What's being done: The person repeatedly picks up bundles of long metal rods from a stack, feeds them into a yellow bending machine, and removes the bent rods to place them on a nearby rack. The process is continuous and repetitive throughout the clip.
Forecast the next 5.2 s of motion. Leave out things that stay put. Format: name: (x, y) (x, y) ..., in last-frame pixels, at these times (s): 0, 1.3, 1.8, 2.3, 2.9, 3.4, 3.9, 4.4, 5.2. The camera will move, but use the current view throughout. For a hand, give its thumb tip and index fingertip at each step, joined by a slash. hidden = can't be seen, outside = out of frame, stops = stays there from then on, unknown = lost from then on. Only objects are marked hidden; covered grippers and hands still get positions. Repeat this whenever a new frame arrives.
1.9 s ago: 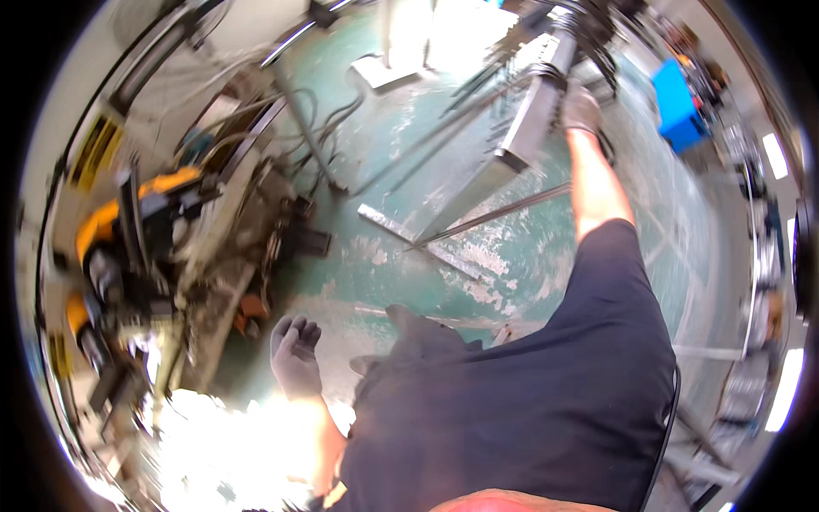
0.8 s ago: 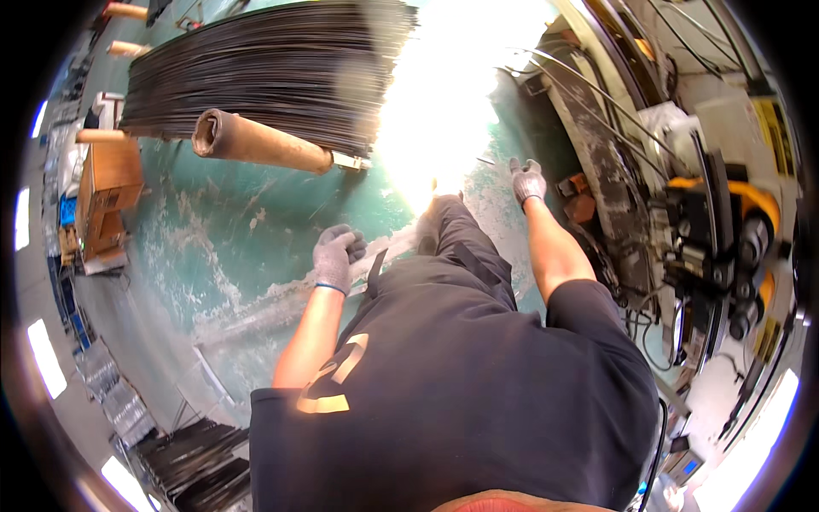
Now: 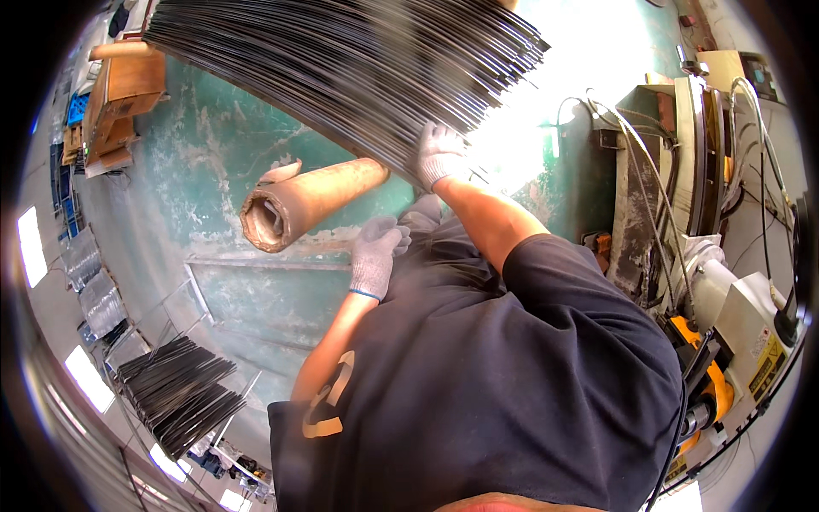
bundle of dark metal rods: (307, 109) (324, 122) (448, 229) (617, 355) (676, 384) (678, 391) (665, 400) (663, 397) (661, 381)
left hand: (395, 232)/(394, 222) (396, 169)/(410, 165) (436, 185)/(441, 193) (658, 321)/(665, 306) (765, 194)/(766, 206) (750, 234)/(749, 240) (757, 223)/(756, 234) (757, 231)/(756, 241) (751, 248)/(751, 254)
right hand: (424, 149)/(433, 129) (465, 202)/(488, 201) (571, 344)/(576, 350) (604, 388)/(610, 384) (633, 439)/(632, 428) (660, 426)/(662, 418) (662, 408)/(655, 404) (662, 400)/(654, 402) (617, 409)/(616, 400)

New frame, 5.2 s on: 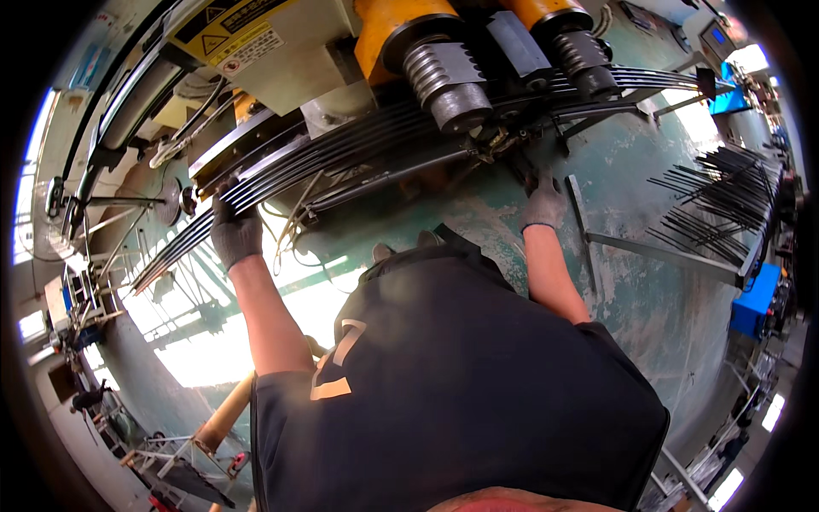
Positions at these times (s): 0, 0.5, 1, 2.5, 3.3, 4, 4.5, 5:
bundle of dark metal rods: (473, 109) (419, 113) (370, 133) (493, 138) (492, 93) (511, 81) (528, 91) (531, 98)
left hand: (214, 200)/(218, 187) (254, 182)/(268, 167) (155, 284)/(156, 269) (290, 256)/(287, 242) (258, 214)/(266, 204) (147, 207)/(145, 192) unknown
right hand: (546, 163)/(536, 168) (501, 176)/(497, 182) (502, 230)/(495, 245) (484, 207)/(483, 196) (542, 116)/(539, 106) (531, 74)/(519, 74) (524, 56)/(519, 48) (512, 50)/(526, 46)

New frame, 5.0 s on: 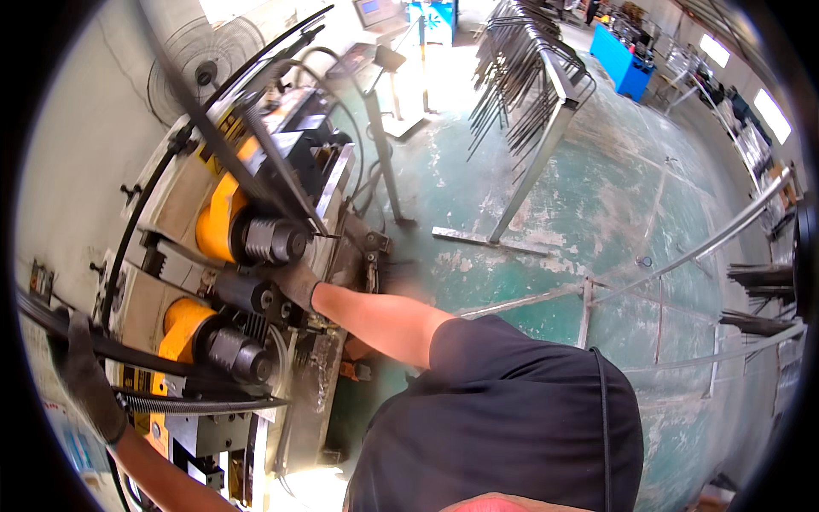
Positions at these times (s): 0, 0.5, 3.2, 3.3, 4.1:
bundle of dark metal rods: (282, 301) (277, 297) (280, 312) (279, 310) (595, 146)
left hand: (78, 326)/(74, 314) (79, 323)/(69, 312) (98, 351)/(88, 340) (97, 350)/(86, 339) (453, 334)/(455, 317)
right hand: (258, 273)/(264, 255) (259, 275)/(266, 257) (265, 284)/(262, 287) (264, 283)/(261, 286) (576, 122)/(576, 122)

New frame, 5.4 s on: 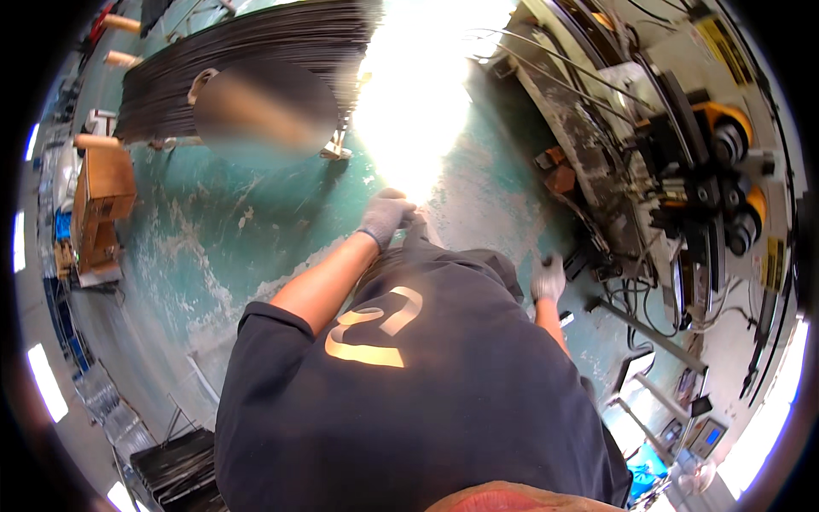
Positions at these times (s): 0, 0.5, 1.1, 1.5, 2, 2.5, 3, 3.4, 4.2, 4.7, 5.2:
bundle of dark metal rods: hidden hidden (248, 107) (256, 103) (256, 89) (314, 101) (519, 82) (634, 97) (695, 168) (694, 188) (696, 180)
left hand: (412, 204)/(409, 196) (326, 206)/(326, 202) (304, 141)/(304, 142) (299, 126)/(300, 127) (294, 89)/(305, 92) (311, 79)/(319, 79) outside outside outside outside (619, 11)/(629, 21)
right hand: (541, 264)/(550, 261) (344, 127)/(350, 102) (317, 115)/(319, 117) (308, 103)/(322, 100) (380, 95)/(400, 93) (547, 177)/(550, 173) (607, 195)/(607, 188) (672, 247)/(668, 240) (717, 221)/(711, 215) (711, 222)/(704, 216) (687, 235)/(682, 232)

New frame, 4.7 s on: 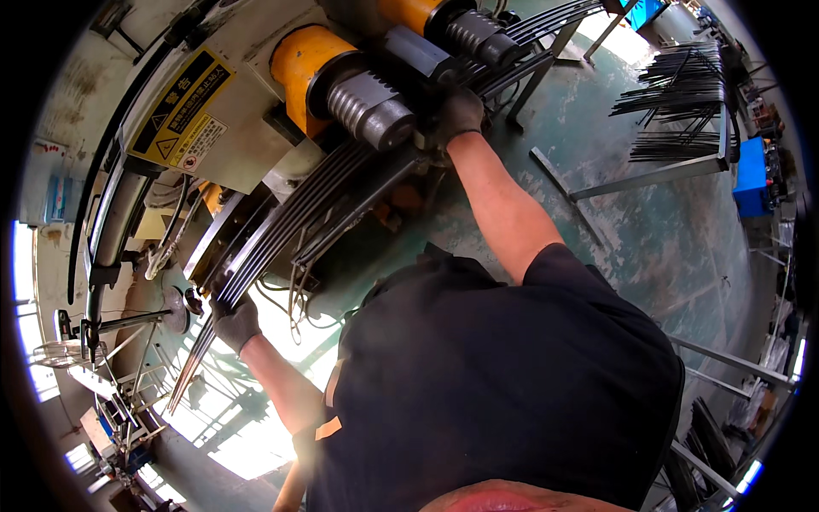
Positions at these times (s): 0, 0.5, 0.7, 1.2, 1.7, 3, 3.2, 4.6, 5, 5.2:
bundle of dark metal rods: (416, 122) (409, 126) (414, 122) (356, 149) (331, 177) (433, 144) (456, 148) (424, 93) (440, 82) (444, 85)
left hand: (209, 296)/(210, 281) (228, 274)/(231, 258) (221, 289)/(223, 276) (246, 258)/(251, 243) (182, 381)/(180, 366) (205, 392)/(204, 374) (262, 337)/(269, 322) (203, 318)/(203, 292) (87, 297)/(90, 279) (65, 220)/(82, 200)
right hand: (445, 76)/(436, 84) (476, 118)/(468, 118) (495, 152)/(488, 156) (460, 170)/(458, 177) (478, 233)/(479, 244) (442, 238)/(446, 238) (458, 216)/(458, 211) (456, 96)/(450, 96) (440, 71)/(432, 72) (431, 63)/(430, 63)

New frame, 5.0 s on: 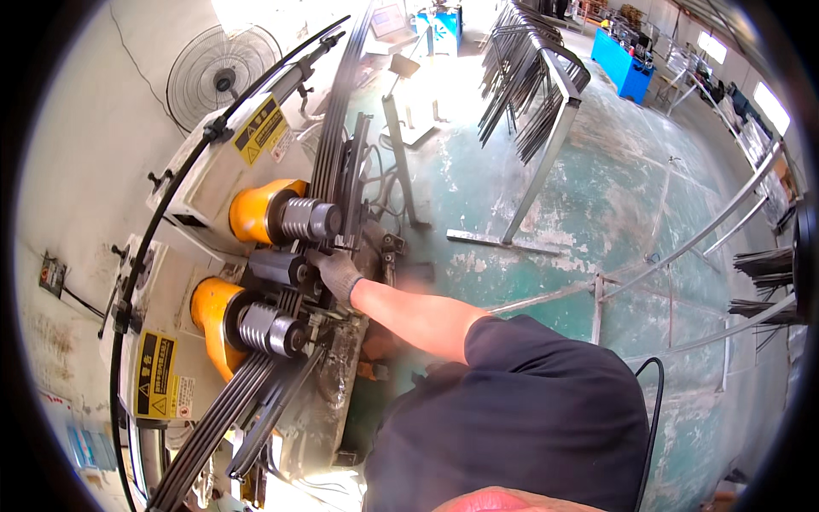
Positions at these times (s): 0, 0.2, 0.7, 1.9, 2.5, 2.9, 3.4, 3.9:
left hand: (154, 511)/(151, 500) (116, 461)/(122, 448) (96, 274)/(91, 269) (102, 247)/(95, 246) (84, 273)/(84, 263) (116, 310)/(107, 292) (113, 320)/(108, 308) (117, 320)/(106, 304)
right hand: (310, 255)/(307, 257) (300, 252)/(302, 251) (291, 253)/(295, 241) (291, 256)/(298, 247) (298, 255)/(297, 250) (303, 266)/(304, 265) (306, 266)/(306, 269) (302, 277)/(301, 274)

